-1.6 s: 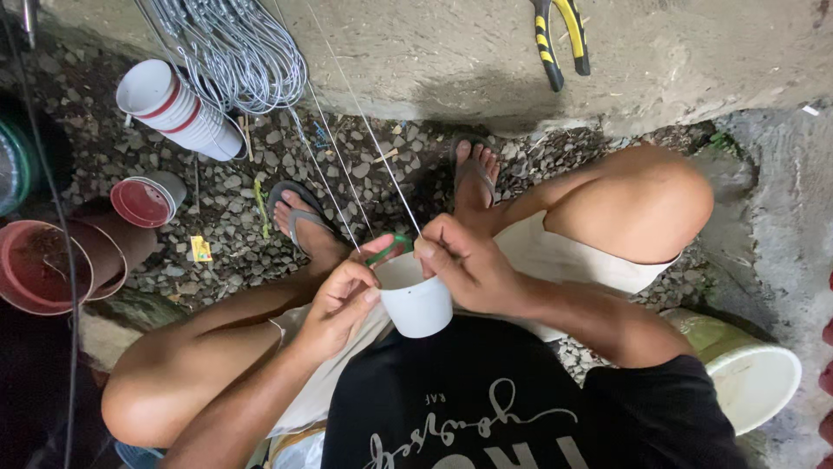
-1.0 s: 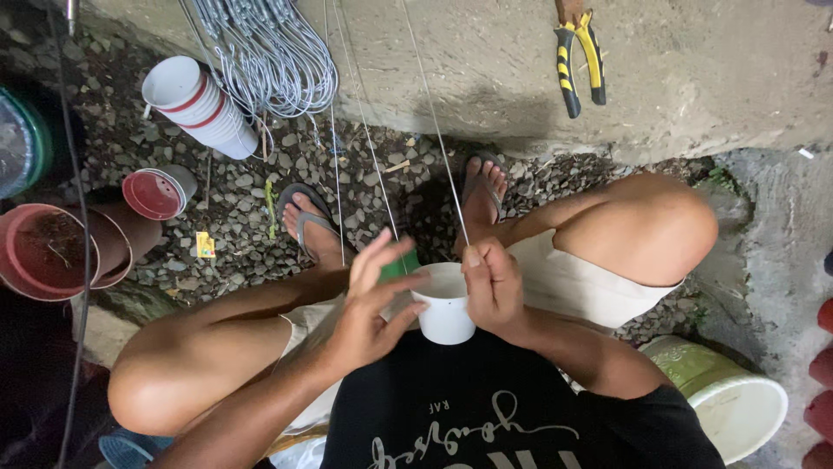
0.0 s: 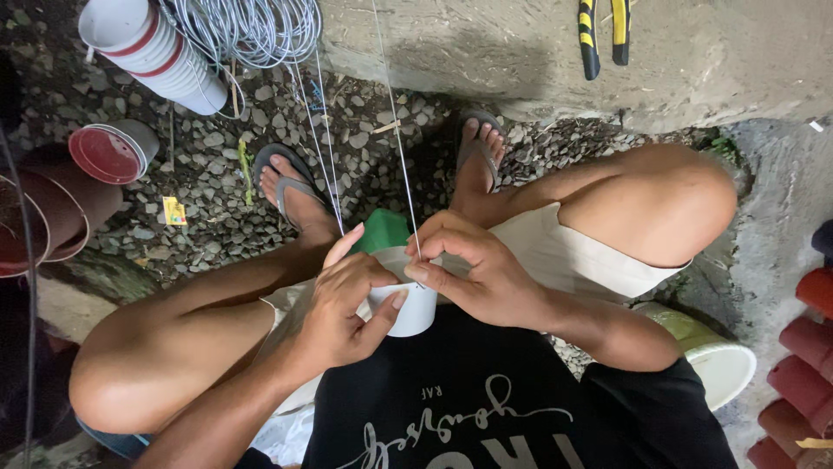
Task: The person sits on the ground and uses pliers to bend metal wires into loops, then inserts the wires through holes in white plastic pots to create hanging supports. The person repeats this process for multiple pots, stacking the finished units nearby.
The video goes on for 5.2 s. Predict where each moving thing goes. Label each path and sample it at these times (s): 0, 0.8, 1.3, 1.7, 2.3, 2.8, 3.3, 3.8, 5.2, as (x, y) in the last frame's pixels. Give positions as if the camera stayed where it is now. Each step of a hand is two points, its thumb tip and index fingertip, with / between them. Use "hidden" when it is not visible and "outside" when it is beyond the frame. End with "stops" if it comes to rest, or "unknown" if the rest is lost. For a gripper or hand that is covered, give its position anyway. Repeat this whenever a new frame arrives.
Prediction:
small white plastic pot: (407, 297) (403, 293) (398, 298) (400, 308) (361, 277) (337, 268) (341, 268) (360, 290) (398, 280)
three-strand metal wire hanger: (358, 137) (352, 130) (347, 132) (338, 135) (313, 125) (306, 101) (307, 101) (324, 115) (343, 132)
yellow and black pliers: (603, 23) (603, 23) (603, 23) outside (492, 86) (383, 210) (398, 227) (417, 248) (440, 246)
left hand: (400, 296)/(394, 289) (400, 288)/(394, 282) (409, 291)/(394, 293) (399, 307)/(384, 308) (371, 286)/(351, 280) (356, 277)/(331, 263) (358, 276)/(333, 261) (369, 281)/(348, 273) (391, 283)/(390, 267)
right hand: (413, 275)/(422, 266) (408, 267)/(416, 258) (412, 259)/(419, 247) (556, 27)/outside (488, 139)/(498, 109) (412, 246)/(391, 238) (425, 259)/(426, 244) (435, 279)/(445, 265) (464, 270)/(464, 260)

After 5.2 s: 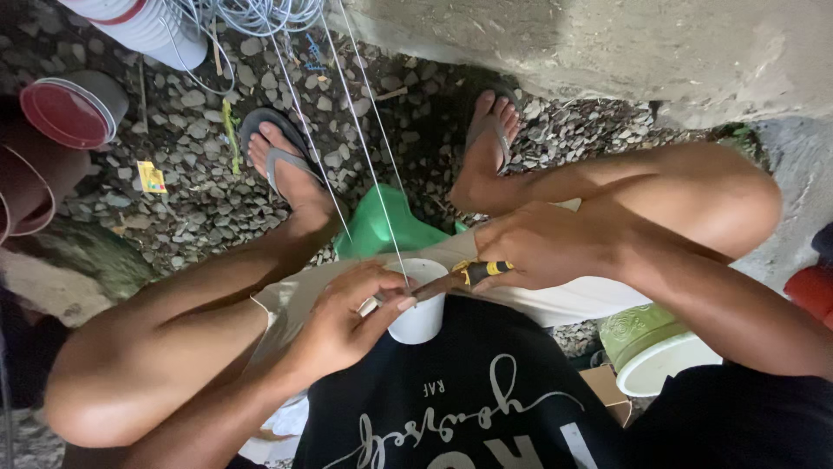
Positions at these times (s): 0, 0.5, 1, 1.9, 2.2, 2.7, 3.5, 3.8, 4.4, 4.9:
right hand: (485, 294)/(482, 278) (502, 279)/(462, 272) (503, 279)/(456, 270) (485, 297)/(466, 285) (482, 294)/(464, 284) (480, 295)/(465, 281) (477, 297)/(471, 284) (477, 295)/(464, 282) (481, 296)/(465, 282) (485, 301)/(472, 281)

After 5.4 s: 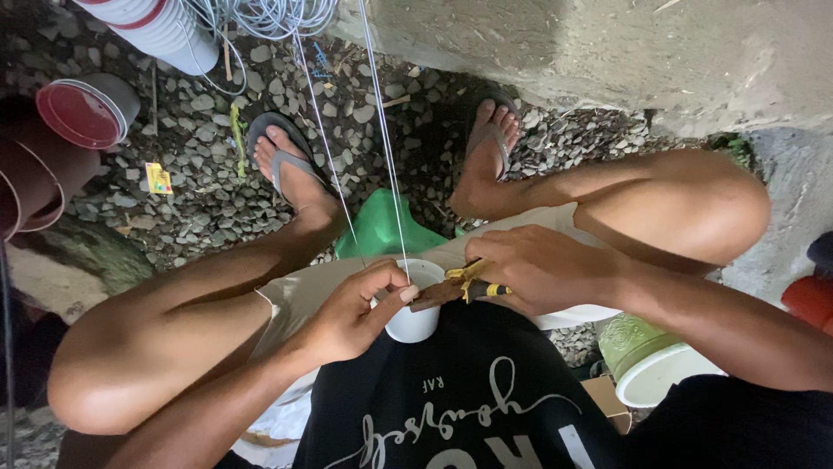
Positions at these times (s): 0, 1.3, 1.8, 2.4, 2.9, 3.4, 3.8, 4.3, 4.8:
small white plastic pot: (413, 304) (413, 302) (412, 310) (415, 321) (428, 305) (427, 295) (430, 291) (425, 287) (423, 298)
three-strand metal wire hanger: (374, 130) (372, 122) (370, 121) (369, 108) (365, 117) (398, 95) (417, 97) (418, 138) (415, 141)
yellow and black pliers: (465, 284) (466, 277) (549, 181) (686, 56) stops
left hand: (413, 294)/(408, 298) (410, 292)/(405, 297) (419, 314)/(406, 307) (418, 313)/(412, 308) (403, 295)/(403, 288) (383, 262)/(398, 261) (440, 313)/(436, 284) (419, 307)/(419, 293) (417, 323)/(415, 312)
right hand: (484, 306)/(476, 286) (485, 292)/(484, 279) (517, 171)/(524, 150) (457, 154)/(477, 119) (465, 206)/(449, 197) (446, 256)/(444, 251) (445, 255)/(439, 244) (501, 246)/(482, 233) (454, 288)/(443, 252)

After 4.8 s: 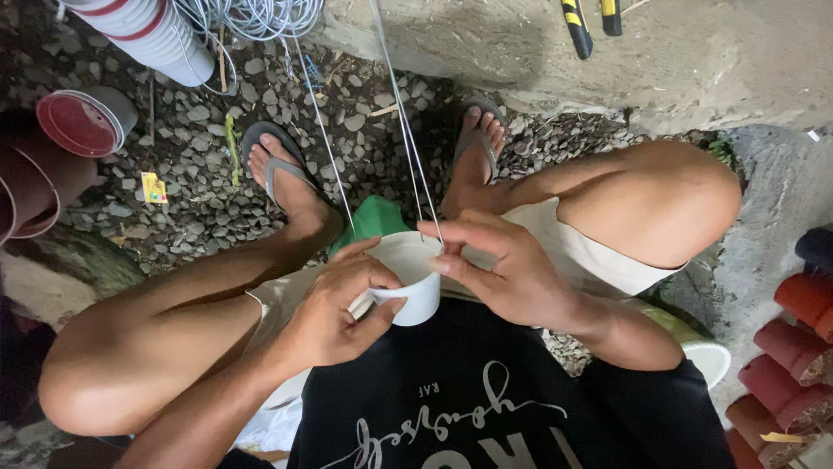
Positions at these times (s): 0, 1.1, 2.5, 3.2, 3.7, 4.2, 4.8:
small white plastic pot: (406, 280) (414, 291) (397, 303) stops
three-strand metal wire hanger: (394, 124) (378, 136) (381, 144) (375, 140) (373, 139) (376, 142) (368, 142)
yellow and black pliers: (590, 18) (590, 18) hidden (447, 252) (438, 262) stops
left hand: (400, 305)/(398, 294) (405, 304)/(405, 288) (400, 331)/(380, 312) (400, 320)/(396, 292) (398, 322)/(393, 287) (396, 314)/(396, 289) (397, 308)/(397, 294)
right hand: (435, 266)/(424, 232) (411, 281)/(416, 270) unknown

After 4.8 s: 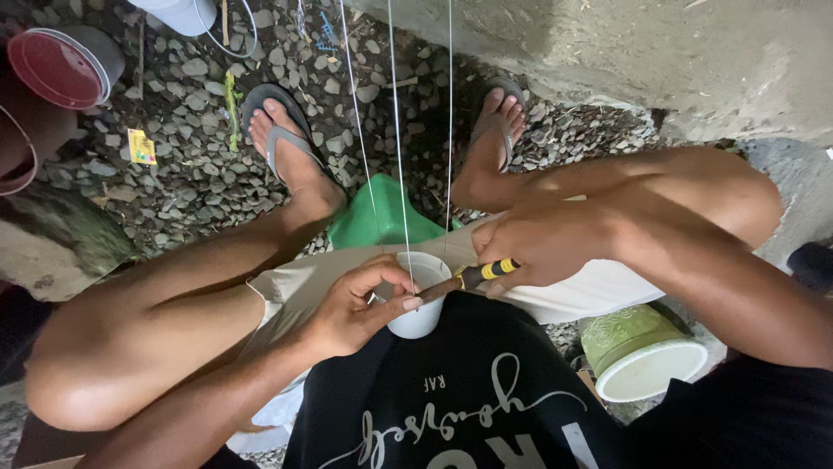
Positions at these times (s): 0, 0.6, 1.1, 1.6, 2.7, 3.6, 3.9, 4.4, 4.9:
three-strand metal wire hanger: (397, 130) (415, 123) (419, 124) (417, 125) (407, 126) stops
left hand: (416, 308)/(416, 293) (417, 307)/(413, 298) (416, 297)/(408, 294) (416, 294)/(415, 288) stops
right hand: (493, 298)/(492, 283) (490, 305)/(507, 277) (485, 301)/(502, 276) (509, 274)/(475, 267) (528, 258)/(469, 258) (524, 269)/(485, 272) (516, 270)/(477, 272) (500, 284)/(477, 277) (503, 283)/(480, 274)

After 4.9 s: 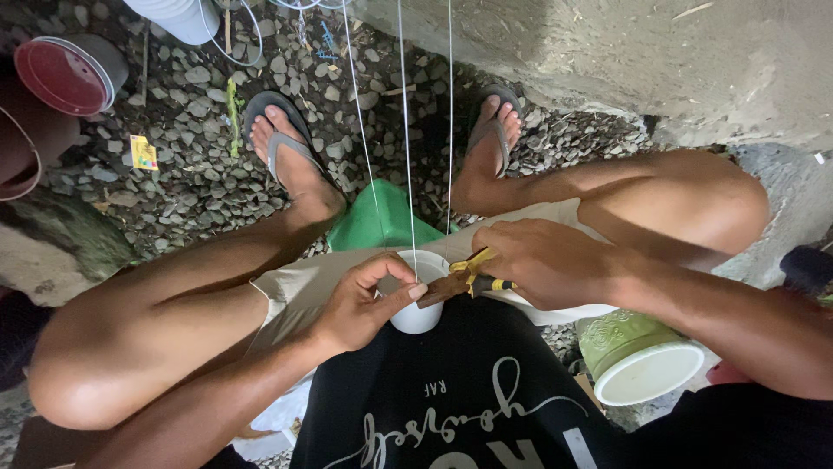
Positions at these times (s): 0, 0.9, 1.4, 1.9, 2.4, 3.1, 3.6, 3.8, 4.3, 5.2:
right hand: (503, 285)/(480, 276) (501, 283)/(486, 275) (503, 282)/(489, 273) (499, 277)/(488, 269) (509, 276)/(478, 271) (499, 275)/(488, 272) (528, 305)/(512, 294) (516, 299)/(513, 291) (503, 286)/(502, 279) (506, 283)/(508, 277)

